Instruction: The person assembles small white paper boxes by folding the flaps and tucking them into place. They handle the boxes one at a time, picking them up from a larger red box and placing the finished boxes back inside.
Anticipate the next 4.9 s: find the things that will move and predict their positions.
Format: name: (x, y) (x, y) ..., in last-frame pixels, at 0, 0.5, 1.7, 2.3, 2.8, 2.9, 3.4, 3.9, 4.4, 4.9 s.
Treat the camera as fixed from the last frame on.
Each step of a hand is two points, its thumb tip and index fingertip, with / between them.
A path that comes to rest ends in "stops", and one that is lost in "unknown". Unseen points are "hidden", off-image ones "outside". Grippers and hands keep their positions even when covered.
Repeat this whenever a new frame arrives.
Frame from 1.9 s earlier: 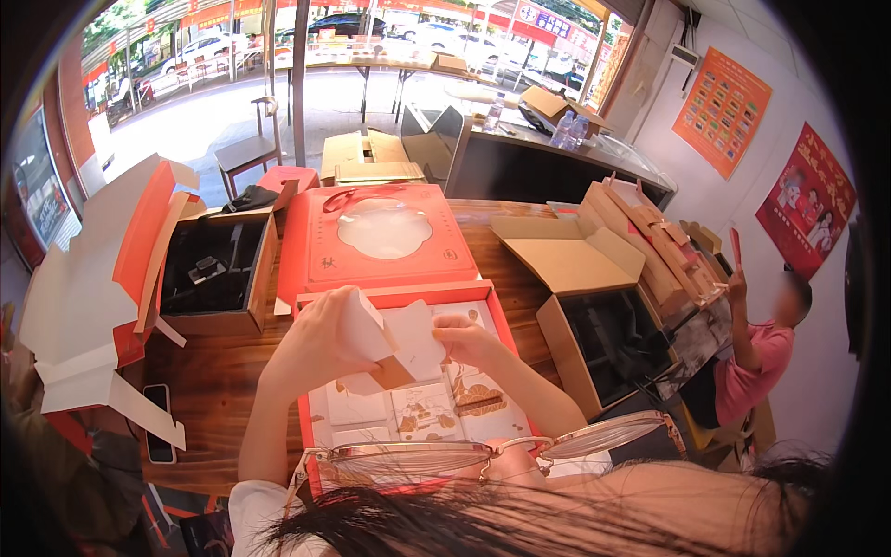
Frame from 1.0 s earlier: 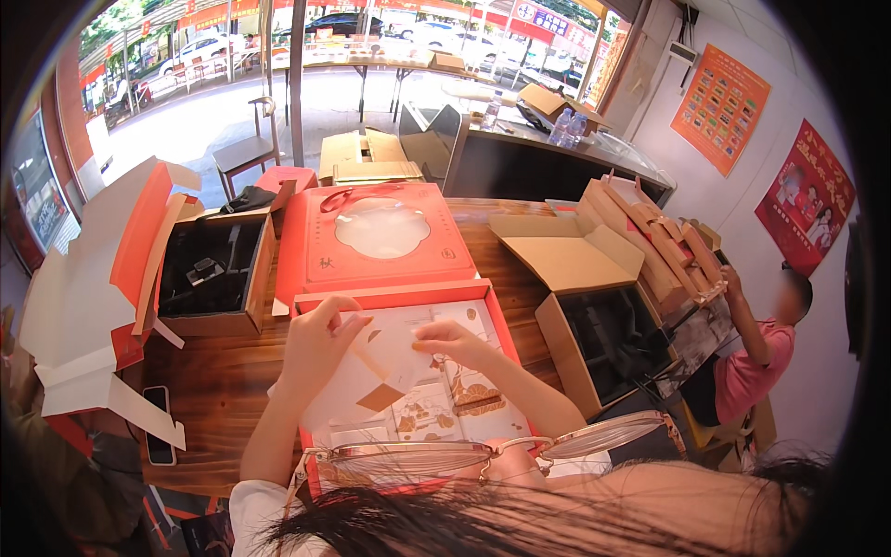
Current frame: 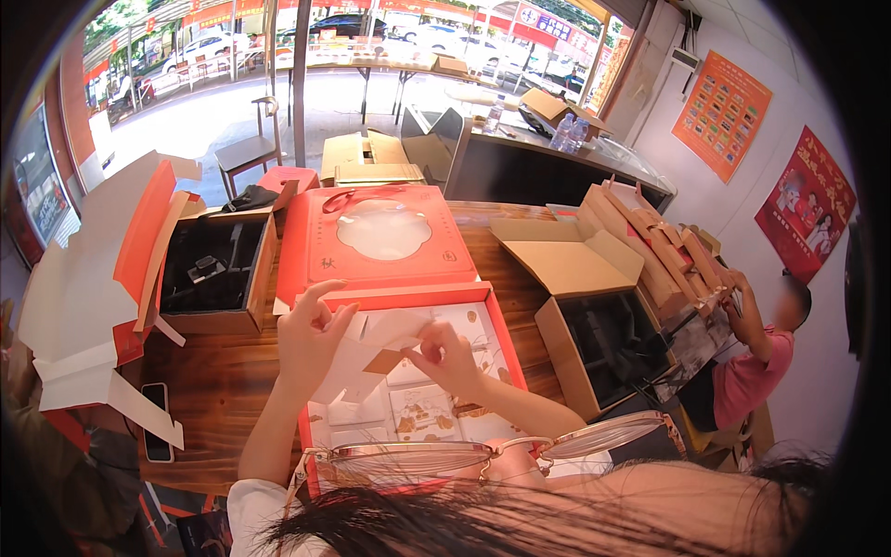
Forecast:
white paper box with gold flap: (370, 351) (374, 344) (400, 301) (397, 301) (348, 274) (353, 264) (359, 249) stops
left hand: (351, 310)/(341, 285) (345, 298)/(340, 280) (355, 317)/(341, 279) (356, 327)/(352, 279) (318, 280)/(313, 248) (324, 266)/(319, 239) (341, 270)/(329, 256) (338, 271)/(332, 267) stops
right hand: (406, 352)/(425, 338) (397, 374)/(390, 371) (419, 329)/(408, 336) (421, 322)/(406, 325) (401, 345)/(392, 331) (400, 349)/(391, 336) (399, 358)/(393, 337) (400, 377)/(399, 327) (396, 385)/(388, 333) (369, 410)/(360, 366)

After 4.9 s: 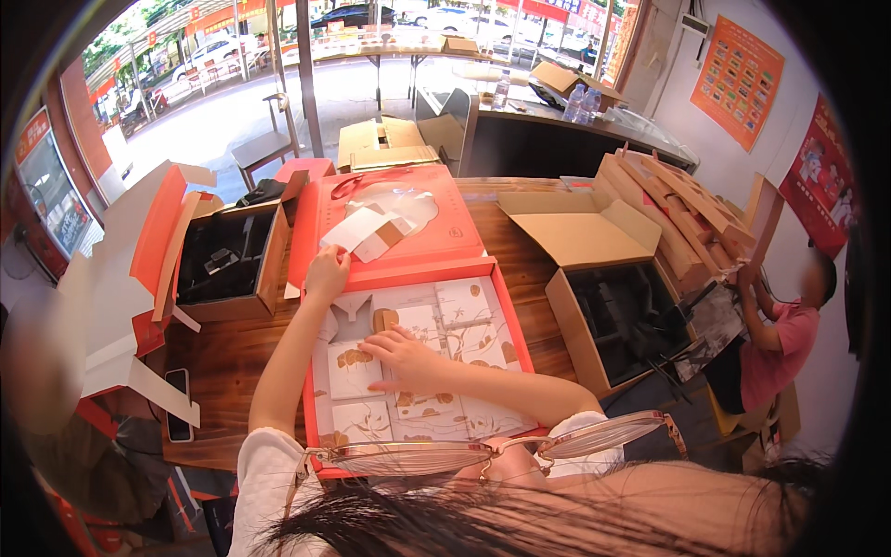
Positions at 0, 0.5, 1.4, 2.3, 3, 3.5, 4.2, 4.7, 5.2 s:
white paper box with gold tree pattern: (354, 369) (354, 369) (375, 305) (378, 291) (376, 306) (377, 303) (368, 316) stops
right hand: (375, 387)/(365, 344) (381, 396)/(362, 346) (408, 296)/(389, 291) (419, 267)/(381, 287) (415, 272)/(378, 298) (416, 272)/(380, 295) (408, 289)/(368, 314) (402, 281)/(371, 309) (401, 284)/(373, 311)

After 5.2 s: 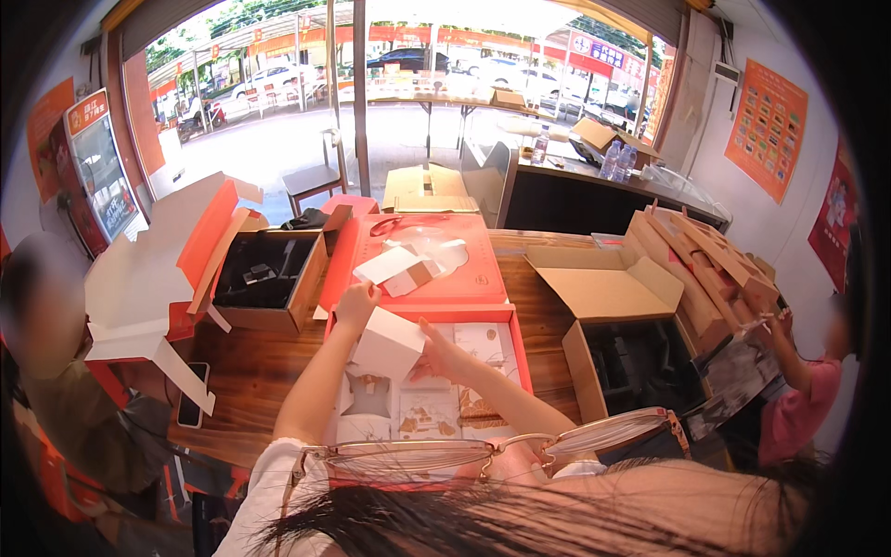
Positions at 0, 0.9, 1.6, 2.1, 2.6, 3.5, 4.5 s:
white paper box with gold tree pattern: (388, 344) (392, 337) (421, 305) (421, 323) (425, 327) (424, 328) (416, 308)
left hand: (375, 287)/(370, 291) (374, 287)/(375, 284) (435, 337)/(407, 274) (425, 355)/(417, 293) (419, 353)/(422, 298) (424, 349)/(424, 300) (417, 341)/(398, 283)
right hand: (422, 318)/(394, 342) (428, 319)/(401, 336) (445, 314)/(423, 320) (427, 335)/(435, 313) (425, 350)/(444, 310) (431, 349)/(449, 306) (472, 299)/(450, 310)

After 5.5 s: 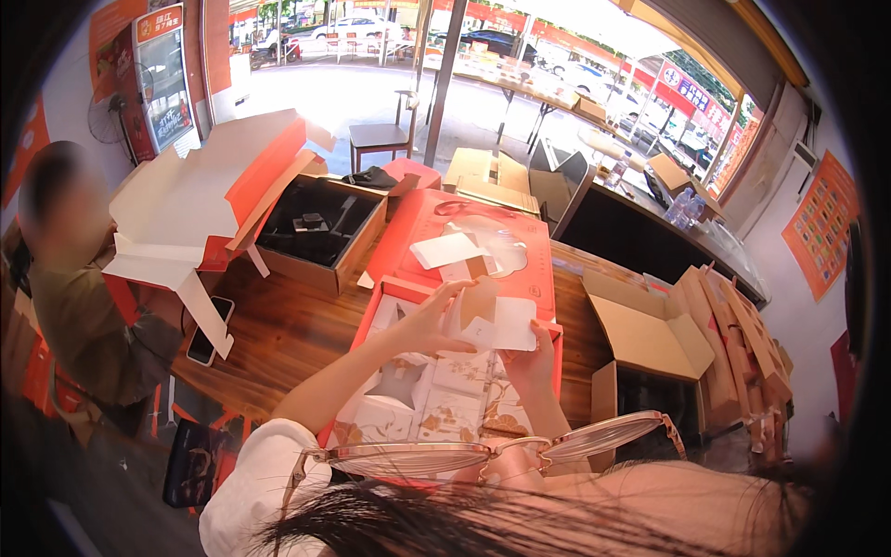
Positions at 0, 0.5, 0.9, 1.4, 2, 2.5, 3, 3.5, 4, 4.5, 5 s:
white paper box with gold tree pattern: (476, 313) (476, 315) (478, 317) (476, 309) (482, 314) (465, 275) (445, 268) (460, 286) (456, 285) (460, 288) (446, 271)
left hand: (468, 352)/(473, 283) (468, 351)/(471, 278) (467, 353)/(471, 280) (465, 345)/(470, 272) (467, 334)/(479, 283) (454, 312)/(437, 245) (453, 294)/(419, 238) (456, 305)/(436, 248) (459, 304)/(436, 247) (455, 300)/(445, 257) (421, 262)/(437, 259)
right hand: (533, 321)/(519, 314) (531, 322)/(515, 318) (531, 317)/(511, 319) (529, 317)/(508, 325) (468, 356)/(487, 316) (457, 366)/(478, 313) (488, 344)/(498, 316) (488, 331)/(456, 341) (457, 362)/(465, 334) (461, 355)/(485, 317) (471, 346)/(476, 324)

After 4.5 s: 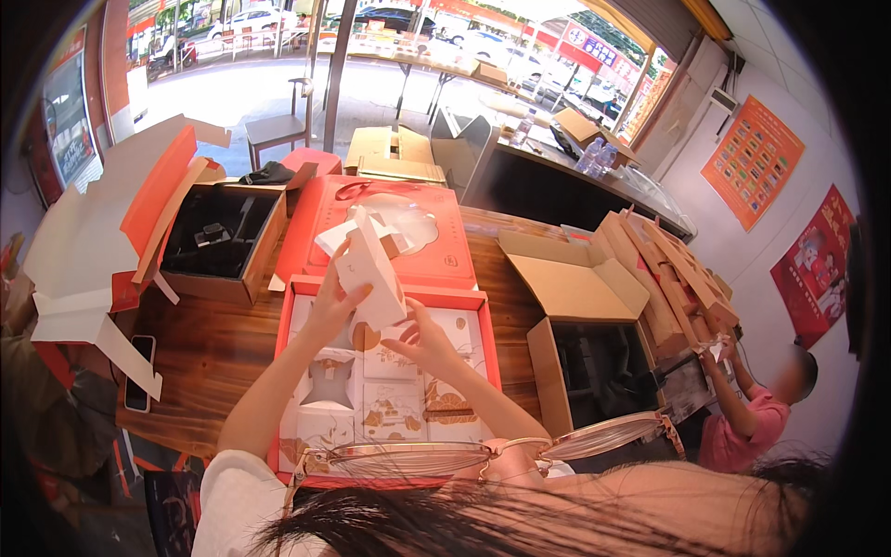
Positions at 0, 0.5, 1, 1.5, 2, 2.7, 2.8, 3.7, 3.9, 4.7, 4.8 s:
white paper box with gold tree pattern: (370, 274) (353, 259) (374, 273) (388, 271) (389, 297) (378, 289) stops
left hand: (367, 288)/(350, 245) (325, 255)/(343, 248) (361, 289)/(363, 267) (351, 280)/(324, 237) (398, 340)/(388, 266) (391, 324)/(366, 259) stops
right hand: (386, 343)/(402, 299) (394, 332)/(395, 307) (417, 308)/(389, 316) (438, 298)/(416, 294) (408, 324)/(420, 290) (405, 319)/(408, 300) (405, 318)/(408, 302) (414, 312)/(405, 306) stops

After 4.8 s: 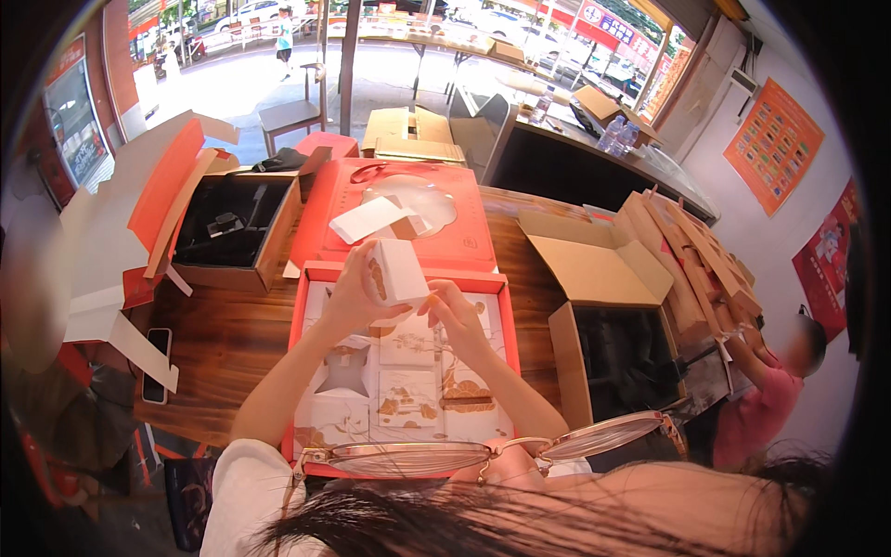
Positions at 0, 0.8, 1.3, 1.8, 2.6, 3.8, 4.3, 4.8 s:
white paper box with gold tree pattern: (395, 274) (400, 277) (396, 291) (388, 296) (389, 296) (409, 288) stops
left hand: (405, 309)/(377, 244) (413, 312)/(384, 243) (410, 321)/(408, 258) (403, 325)/(415, 269) (406, 328)/(419, 271) (409, 329)/(402, 253) (406, 321)/(391, 244) (402, 326)/(381, 235)
right hand: (432, 297)/(424, 290) (429, 301)/(427, 291) (419, 308)/(424, 291) (422, 311)/(433, 274) (425, 308)/(435, 270) (474, 274)/(463, 275) (476, 269)/(452, 276) (461, 279)/(438, 279)

